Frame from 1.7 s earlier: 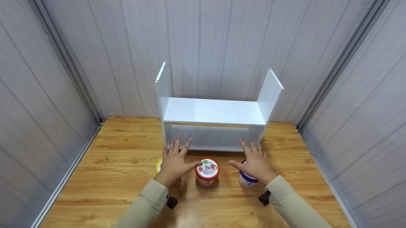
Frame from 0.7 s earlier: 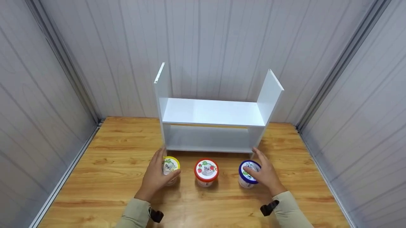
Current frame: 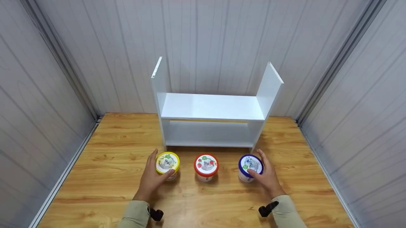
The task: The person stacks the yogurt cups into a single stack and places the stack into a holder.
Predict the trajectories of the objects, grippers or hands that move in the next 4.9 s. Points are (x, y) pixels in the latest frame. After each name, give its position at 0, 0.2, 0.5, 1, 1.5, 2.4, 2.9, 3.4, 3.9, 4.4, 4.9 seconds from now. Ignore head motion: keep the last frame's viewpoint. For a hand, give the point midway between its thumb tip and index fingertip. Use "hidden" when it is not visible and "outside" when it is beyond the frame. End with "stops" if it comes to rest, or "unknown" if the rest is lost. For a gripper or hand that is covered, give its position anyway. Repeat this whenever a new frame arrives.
yogurt cup with blue lid: (250, 168) (250, 168) (250, 168) (250, 168) (250, 169) (250, 170) (250, 169) (249, 170) (244, 167) (241, 164) (237, 162)
left hand: (164, 158) (162, 159) (159, 159) (155, 158) stops
right hand: (252, 158) (253, 159) (253, 160) (254, 163) (254, 164) (254, 165) (253, 166) (252, 165) (247, 161) (245, 157) (241, 155)

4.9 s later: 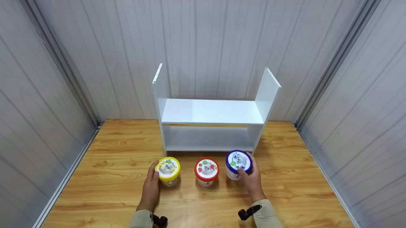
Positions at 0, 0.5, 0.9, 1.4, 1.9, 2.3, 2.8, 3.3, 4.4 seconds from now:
yogurt cup with blue lid: (238, 165) (235, 162) (232, 160) (228, 159) (222, 158) (217, 158) (213, 158) (210, 158) (200, 158)
right hand: (241, 159) (238, 156) (235, 154) (230, 152) (224, 152) (220, 151) (215, 151) (211, 151) (201, 151)

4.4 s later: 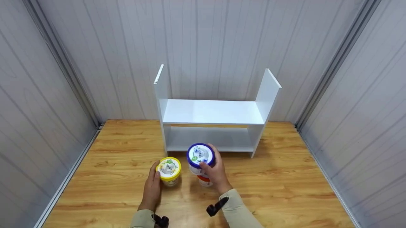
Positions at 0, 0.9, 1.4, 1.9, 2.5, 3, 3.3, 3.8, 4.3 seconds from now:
yogurt cup with blue lid: (200, 158) (191, 159) (185, 159) (181, 159) (178, 159) (175, 159) (173, 159) (171, 160) (169, 161)
right hand: (202, 151) (192, 152) (186, 152) (183, 152) (179, 152) (175, 152) (174, 152) (172, 152) (171, 153)

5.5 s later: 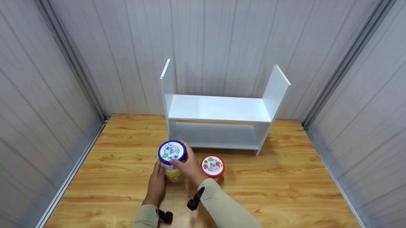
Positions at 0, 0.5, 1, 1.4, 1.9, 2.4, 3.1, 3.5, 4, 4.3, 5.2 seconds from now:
right hand: (173, 148) (177, 149) (186, 150) (195, 150) (207, 152) (215, 156) (218, 163) (217, 165) stops

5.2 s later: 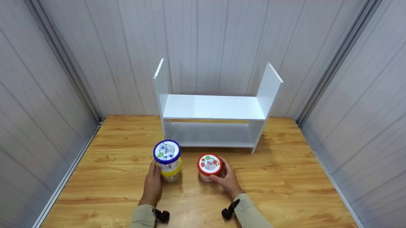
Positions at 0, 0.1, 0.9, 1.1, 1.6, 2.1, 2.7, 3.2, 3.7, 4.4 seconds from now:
yogurt cup with red lid: (209, 167) (209, 167) (210, 168) (210, 169) (210, 169) (209, 168) (210, 166) (209, 163) (208, 161) (207, 157)
right hand: (212, 165) (212, 165) (213, 166) (213, 166) (213, 166) (212, 166) (212, 164) (212, 160) (212, 158) (212, 154)

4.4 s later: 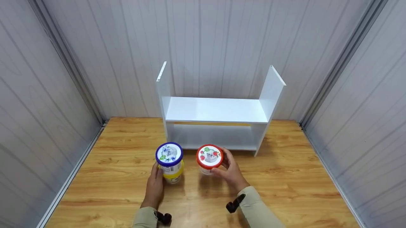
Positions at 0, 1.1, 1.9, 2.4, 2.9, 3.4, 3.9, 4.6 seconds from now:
yogurt cup with red lid: (209, 160) (207, 153) (203, 149) (199, 145) (196, 143) (192, 142) (188, 141) (182, 141)
right hand: (214, 156) (211, 149) (207, 144) (203, 140) (200, 139) (196, 138) (192, 136) (187, 136)

